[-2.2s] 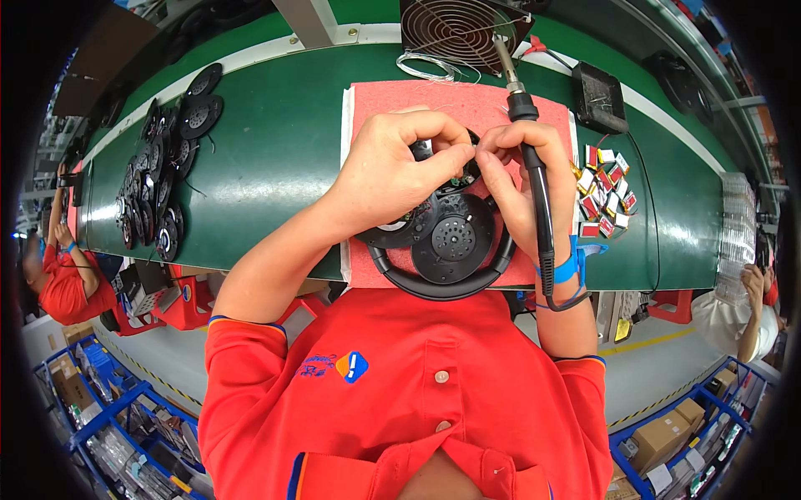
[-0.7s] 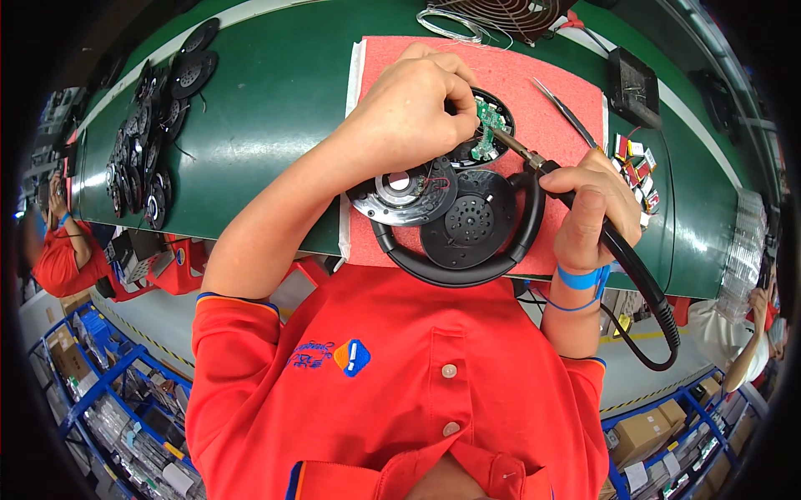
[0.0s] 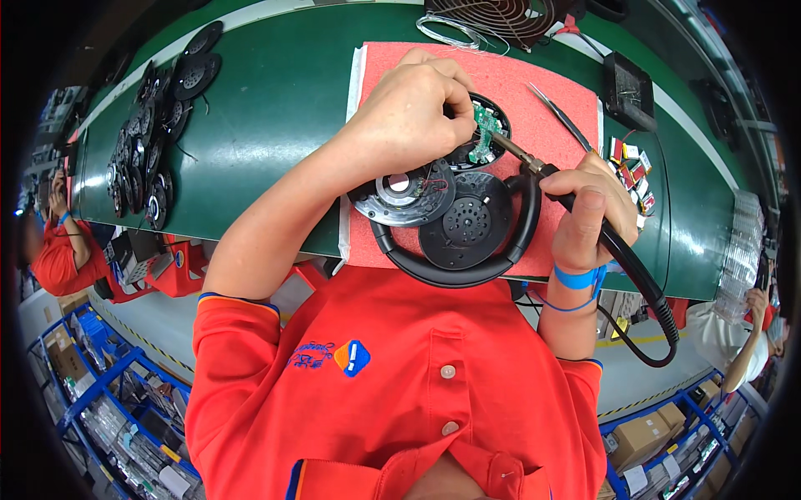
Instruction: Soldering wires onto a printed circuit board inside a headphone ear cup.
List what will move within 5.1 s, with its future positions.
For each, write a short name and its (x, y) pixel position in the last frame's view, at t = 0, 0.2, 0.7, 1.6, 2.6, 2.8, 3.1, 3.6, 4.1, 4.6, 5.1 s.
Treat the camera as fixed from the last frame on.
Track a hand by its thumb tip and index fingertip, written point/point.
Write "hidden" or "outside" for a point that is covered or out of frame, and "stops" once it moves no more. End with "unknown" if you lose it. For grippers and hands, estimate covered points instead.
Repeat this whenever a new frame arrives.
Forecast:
black-handled soldering iron: (578, 207) (575, 206) (575, 207) (574, 208) (582, 210) (584, 211) (581, 212) (573, 210) (571, 210) (595, 216) (534, 263)
round black speaker plate: (402, 190) (401, 189) (403, 188) (403, 190) (403, 190) (401, 190) (395, 185) (395, 185) (395, 186) (396, 188) (385, 181)

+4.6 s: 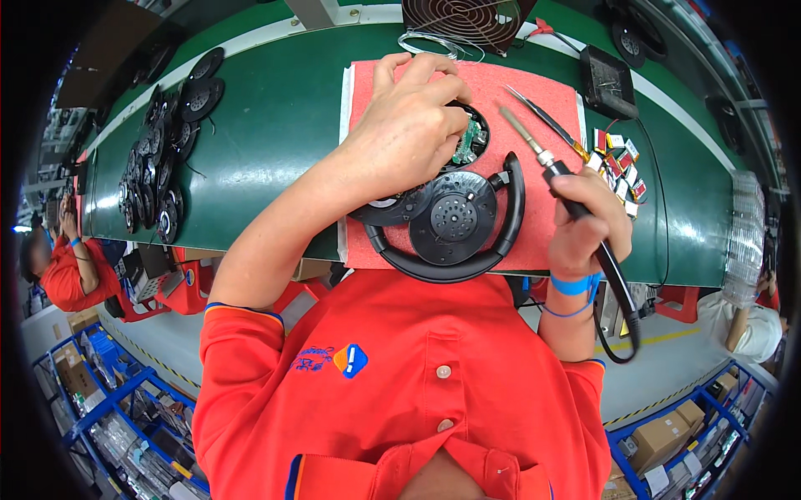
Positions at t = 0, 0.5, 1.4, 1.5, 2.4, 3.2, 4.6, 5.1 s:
black-handled soldering iron: (572, 197) (525, 257) (626, 222) (624, 228) (588, 168) (542, 126) (593, 203) (545, 197)
round black speaker plate: (387, 194) (377, 188) (393, 184) (392, 186) (418, 138) (343, 130) stops
small silver battery with wires: hidden hidden hidden hidden hidden (450, 137) (420, 137) (421, 135)
left hand: (451, 132)/(449, 129) (437, 123)/(435, 117) (394, 212)/(427, 143) (390, 227)/(429, 159) (440, 151)/(455, 114) (458, 148)/(465, 131) (438, 134)/(436, 130) (439, 138)/(436, 135)
right hand: (584, 222)/(559, 172) (480, 278)/(502, 272) (588, 220)/(612, 212) (592, 224)/(613, 217) (551, 180)/(564, 170) (490, 148)/(510, 126) (612, 246)/(579, 174) (538, 181)/(521, 184)

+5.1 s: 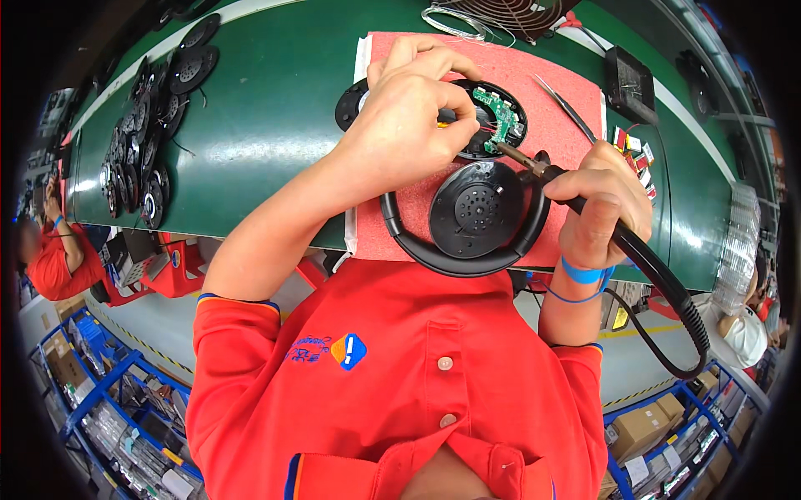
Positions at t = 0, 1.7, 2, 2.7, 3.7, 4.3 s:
black-handled soldering iron: (586, 205) (579, 204) (579, 204) (587, 205) (611, 208) (578, 263)
black headphones with open ear cup: (473, 192) hidden (474, 192) (473, 192) (473, 189) (519, 187)
round black speaker plate: (360, 106) (360, 106) (360, 106) (360, 106) (360, 106) (430, 94)
small silver battery with wires: (444, 119) hidden (445, 119) (444, 122) (448, 126) (481, 113)
right hand: (587, 191)/(557, 186) (575, 181)/(555, 184) (577, 181)/(556, 184) (590, 180)/(564, 185) (624, 263)/(607, 167) (542, 265)/(552, 277)

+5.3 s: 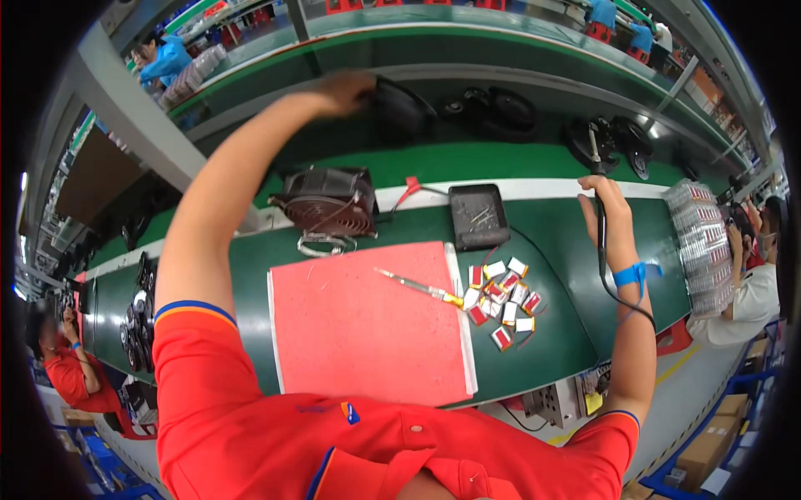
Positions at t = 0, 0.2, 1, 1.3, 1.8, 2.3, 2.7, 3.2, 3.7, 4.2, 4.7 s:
black-handled soldering iron: (599, 197) (608, 242) (399, 323) (409, 309) (405, 320) (395, 307) (395, 304) (402, 312) (390, 338) (399, 357) (396, 354)
black headphones with open ear cup: (400, 107) (364, 72) (346, 358) (363, 353) (356, 357) (337, 361) (336, 366) (346, 361) stops
round black speaker plate: (180, 277) (180, 277) (180, 277) (180, 277) (184, 273) (280, 359) (301, 366) (302, 356) stops
left hand: (360, 105)/(368, 93) (313, 39)/(294, 27) (340, 301)/(332, 294) (292, 310)/(299, 298) (200, 287)/(197, 288) (325, 317)/(331, 313) (348, 326)/(355, 319) (338, 302)/(338, 298) (346, 304)/(343, 303) stops
right hand: (587, 198)/(590, 184) (589, 251)/(588, 240) (384, 332)/(374, 328) (397, 319)/(389, 313) (394, 324)/(384, 323) (379, 319)/(370, 312) (368, 321)/(369, 307) (382, 316)/(377, 309) (385, 365)/(391, 306) (394, 353)/(403, 341) (380, 345)/(387, 337)

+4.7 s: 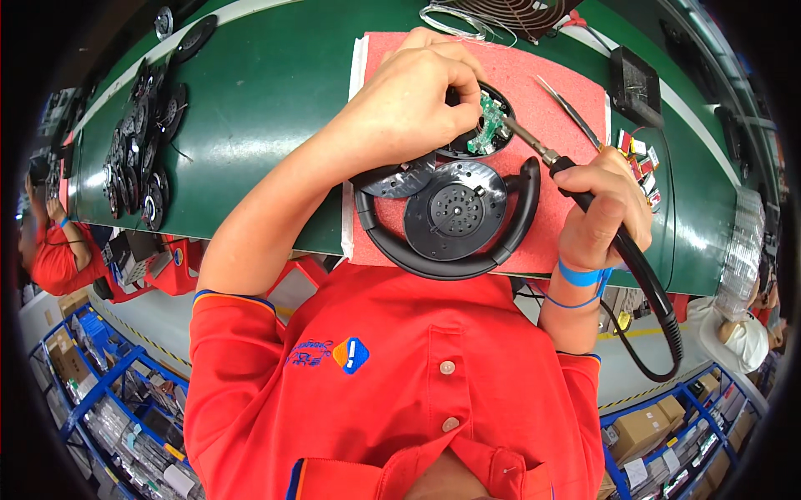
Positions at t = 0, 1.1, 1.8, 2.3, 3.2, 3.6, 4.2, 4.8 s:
black-handled soldering iron: (588, 200) (593, 143) (586, 206) (575, 201) (574, 204) stops
left hand: (469, 112)/(462, 107) (483, 104)/(478, 103) (468, 112)/(463, 110) (470, 116)/(463, 113) (468, 112)/(462, 109) stops
right hand: (588, 182)/(562, 171) (542, 139)/(560, 123) (606, 202)/(566, 182) (572, 174)/(549, 179) (588, 190)/(549, 182) (581, 186)/(548, 182) (574, 185)/(551, 188) unknown

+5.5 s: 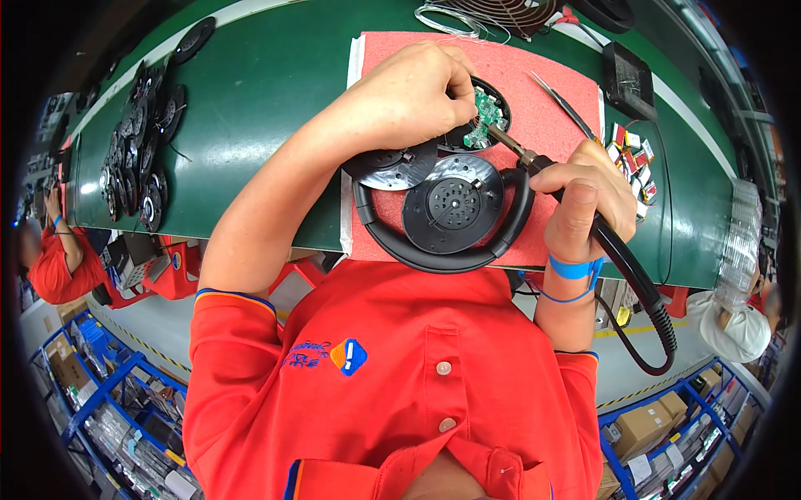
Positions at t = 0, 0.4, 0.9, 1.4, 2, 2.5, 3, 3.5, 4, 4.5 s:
black-handled soldering iron: (571, 196) (572, 198) (574, 198) (576, 198) (569, 196) (652, 216) (646, 193) (573, 116) (581, 116) (569, 116)
round black speaker plate: (390, 160) (390, 161) (390, 162) (382, 157) (360, 134) stops
small silver battery with wires: hidden hidden hidden hidden hidden hidden (631, 190) (493, 98) (463, 115) (459, 115)
left hand: (463, 106)/(458, 101) (465, 107)/(461, 102) (466, 109)/(461, 105) (471, 109)/(469, 105) (472, 111)/(473, 107) (466, 111)/(463, 111) (467, 116)/(466, 109) (493, 115)/(493, 94) (490, 124)/(489, 113) (499, 109)/(492, 114)

